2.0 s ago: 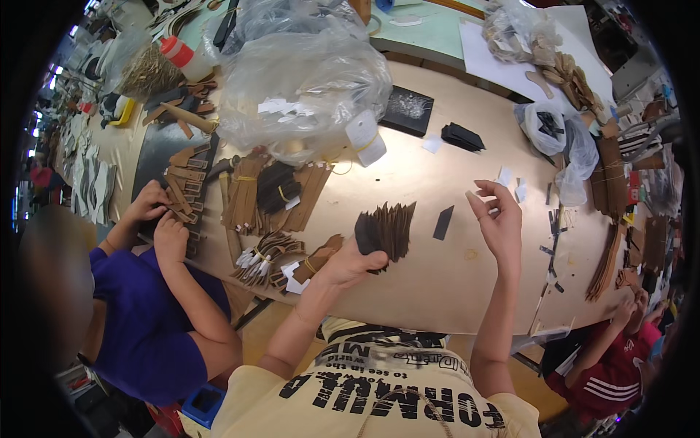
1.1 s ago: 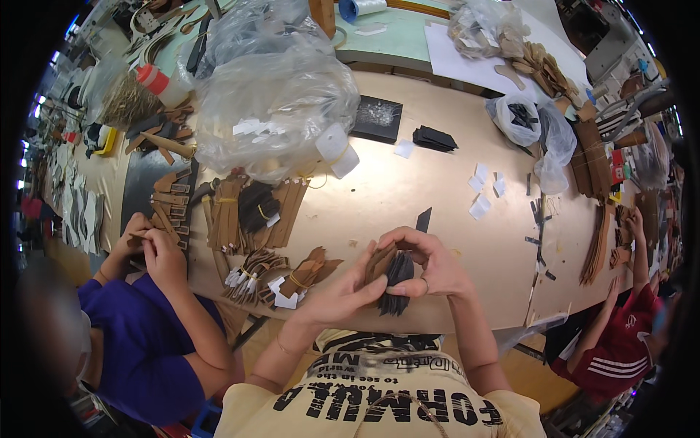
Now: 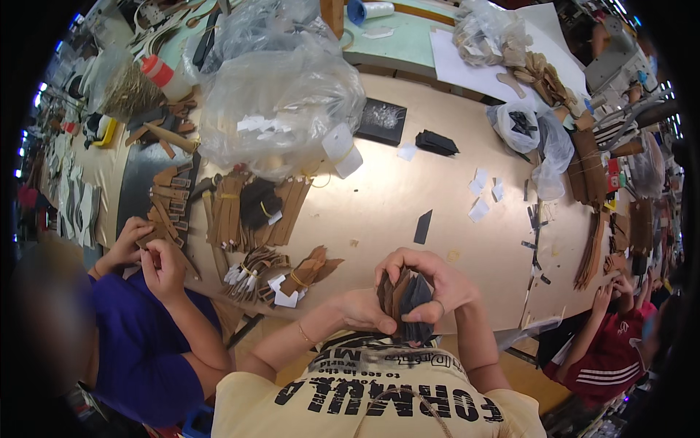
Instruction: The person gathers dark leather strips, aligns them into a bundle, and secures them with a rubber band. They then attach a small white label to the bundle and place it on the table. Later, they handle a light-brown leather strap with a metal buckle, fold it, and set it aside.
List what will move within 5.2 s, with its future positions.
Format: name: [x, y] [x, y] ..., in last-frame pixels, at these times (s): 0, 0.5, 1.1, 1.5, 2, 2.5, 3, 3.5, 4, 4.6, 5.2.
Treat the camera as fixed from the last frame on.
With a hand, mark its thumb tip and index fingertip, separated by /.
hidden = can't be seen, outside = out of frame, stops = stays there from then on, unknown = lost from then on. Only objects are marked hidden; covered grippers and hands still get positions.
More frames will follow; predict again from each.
bundle of brown and black leather strips: [406, 302] [390, 271] [342, 237] [339, 222] [358, 239] [380, 272] [389, 301] [397, 333] [395, 329] [385, 301] [374, 283]
small stack of black leather strips: [436, 143] [436, 143] [432, 144] [428, 147] [431, 225] [439, 300] [422, 328] [413, 349] [411, 340] hidden hidden
single black leather strip: [423, 227] [423, 227] [423, 227] [423, 227] [423, 227] [423, 227] [423, 227] [423, 227] [423, 227] [423, 227] [425, 252]
left hand: [389, 331]/[428, 301] [383, 294]/[409, 271] [340, 260]/[367, 234] [352, 244]/[361, 212] [383, 260]/[380, 226] [371, 302]/[403, 274] [381, 334]/[411, 308] [373, 364]/[403, 342] [378, 357]/[430, 326] [349, 317]/[409, 297] [342, 299]/[395, 273]
right hand: [407, 320]/[394, 282] [381, 283]/[365, 255] [434, 147]/[447, 151] [430, 150]/[447, 140] [429, 239]/[425, 212] [452, 314]/[430, 290] [429, 343]/[413, 294] [425, 371]/[423, 327] [424, 362]/[421, 318] [437, 296]/[436, 245] [429, 253]/[442, 232]

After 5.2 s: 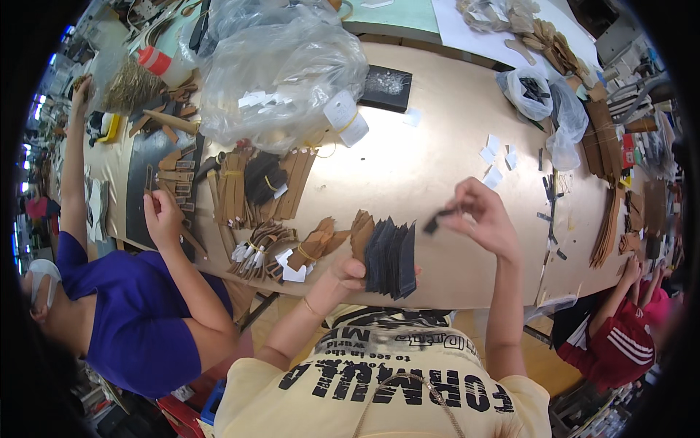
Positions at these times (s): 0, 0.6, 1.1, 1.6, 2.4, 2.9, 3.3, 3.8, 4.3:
bundle of brown and black leather strips: [384, 255] [409, 298] [384, 269] [374, 266] [382, 270] [386, 275] stops
left hand: [350, 273]/[406, 244] [395, 330]/[414, 304] [386, 304]/[395, 263] [373, 297]/[389, 251] [386, 306]/[385, 274] [390, 315]/[390, 285] [386, 318]/[395, 278] [386, 316]/[393, 281] [386, 318]/[395, 284]
right hand: [441, 223]/[454, 201] [441, 331]/[433, 282] [435, 296]/[441, 261] [423, 300]/[431, 275] [451, 294]/[458, 294] [448, 289]/[440, 275] [455, 296]/[463, 293] [461, 296]/[460, 289] [451, 298]/[449, 286]

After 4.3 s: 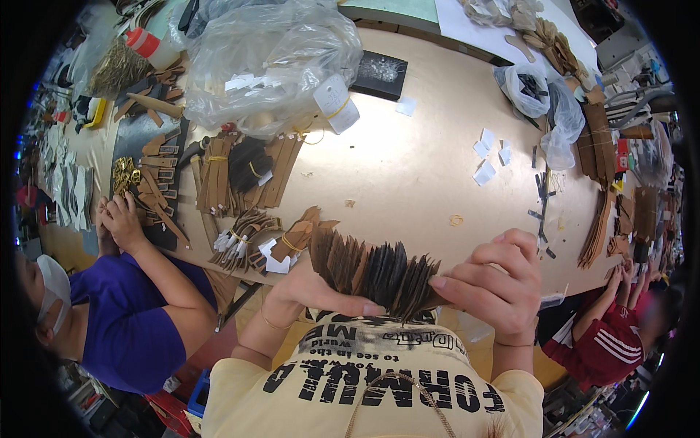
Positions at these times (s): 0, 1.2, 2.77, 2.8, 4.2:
bundle of brown and black leather strips: [375, 274] [374, 279] [372, 285] [372, 286] [380, 292]
left hand: [374, 315]/[384, 279] [375, 318]/[385, 286] [351, 328]/[376, 290] [353, 327]/[376, 290] [373, 335]/[400, 292]
right hand: [442, 296]/[441, 284] [457, 300]/[456, 301] [448, 321]/[452, 314] [448, 324]/[452, 316] [451, 316]/[449, 298]

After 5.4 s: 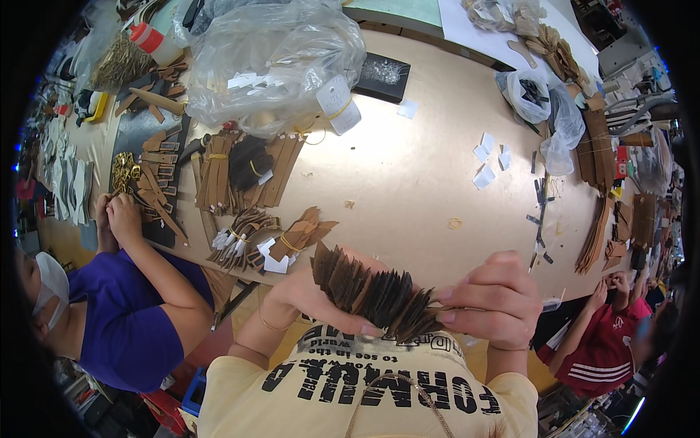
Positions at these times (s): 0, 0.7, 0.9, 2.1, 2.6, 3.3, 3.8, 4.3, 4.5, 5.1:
bundle of brown and black leather strips: [378, 296] [381, 297] [382, 297] [380, 298] [403, 315] [413, 293] [403, 255] [400, 237] [393, 228] [404, 226]
left hand: [362, 337]/[397, 295] [360, 337]/[396, 296] [361, 337]/[396, 297] [361, 339]/[402, 299] [384, 351]/[408, 323] [402, 291]/[412, 263] [408, 295]/[385, 228] [391, 273]/[384, 205] [383, 262]/[382, 197] [389, 245]/[389, 200]
right hand: [447, 318]/[446, 317] [429, 328]/[442, 294] [431, 332]/[443, 301] [455, 332]/[451, 321] [441, 350]/[424, 271] [432, 329]/[398, 264] [407, 290]/[400, 216] [398, 275]/[407, 188] [387, 268]/[403, 178] [393, 262]/[414, 170]

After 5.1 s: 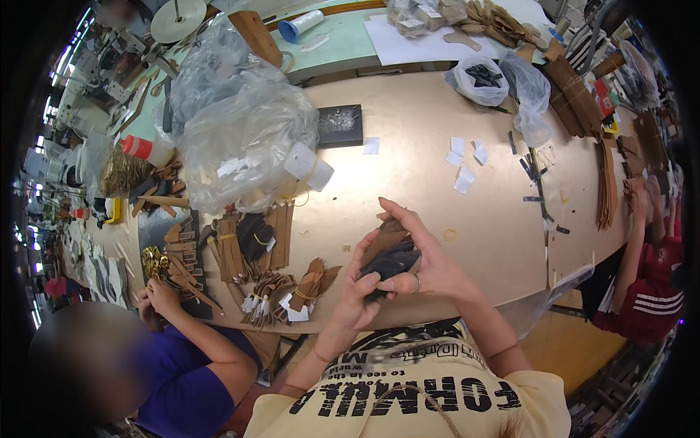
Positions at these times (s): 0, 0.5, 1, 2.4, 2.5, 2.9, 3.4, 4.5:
bundle of brown and black leather strips: [389, 254] [359, 233] [382, 253] [400, 248] [397, 246] [402, 255] [386, 264] [355, 261]
yellow rubber band: [450, 234] [450, 234] [454, 235] [474, 198] stops
yellow rubber band: hidden hidden hidden [542, 153] [543, 152] [440, 194] [420, 208] [437, 195]
left hand: [377, 275]/[378, 234] [357, 264]/[337, 213] [374, 286]/[365, 228] [391, 286]/[385, 222] [389, 285]/[384, 220] [395, 293]/[396, 228] [380, 302]/[381, 234] [308, 295]/[360, 224]
right hand: [381, 289]/[384, 202] [462, 233]/[467, 219] [454, 230]/[454, 229] [542, 150]/[543, 158] [543, 150]/[544, 156] [437, 200]/[440, 186] [423, 205]/[424, 199] [432, 193]/[418, 168]

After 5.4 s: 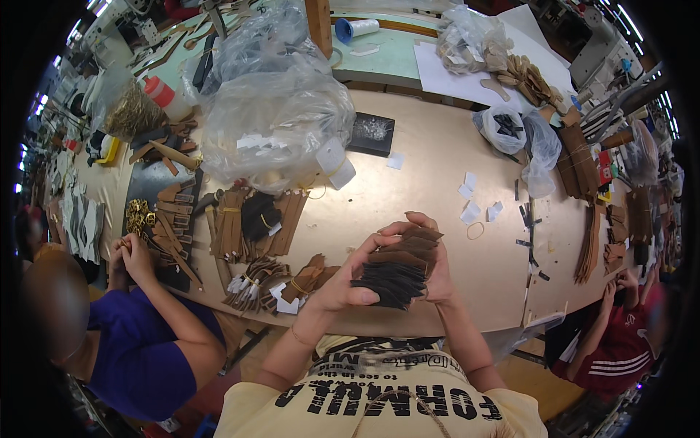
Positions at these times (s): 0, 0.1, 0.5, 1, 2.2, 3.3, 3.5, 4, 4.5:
bundle of brown and black leather strips: [398, 268] [398, 269] [395, 265] [382, 249] [392, 245] [396, 327] [409, 322] [408, 302] [407, 316]
yellow rubber band: hidden hidden hidden [428, 285] [408, 239] [429, 317] [450, 314] [453, 294] [471, 310]
left hand: [374, 297]/[397, 237] [373, 298]/[397, 240] [375, 295]/[388, 236] [408, 287]/[370, 237] [407, 284]/[365, 222] [417, 354]/[422, 340] [425, 349]/[438, 339] [429, 324]/[430, 333] [421, 344]/[455, 307]
right hand: [403, 306]/[407, 214] [400, 305]/[406, 215] [412, 303]/[414, 200] [397, 278]/[412, 203] [377, 224]/[382, 217] [412, 303]/[402, 277] [448, 288]/[429, 256] [412, 300]/[417, 249] [461, 364]/[428, 245]

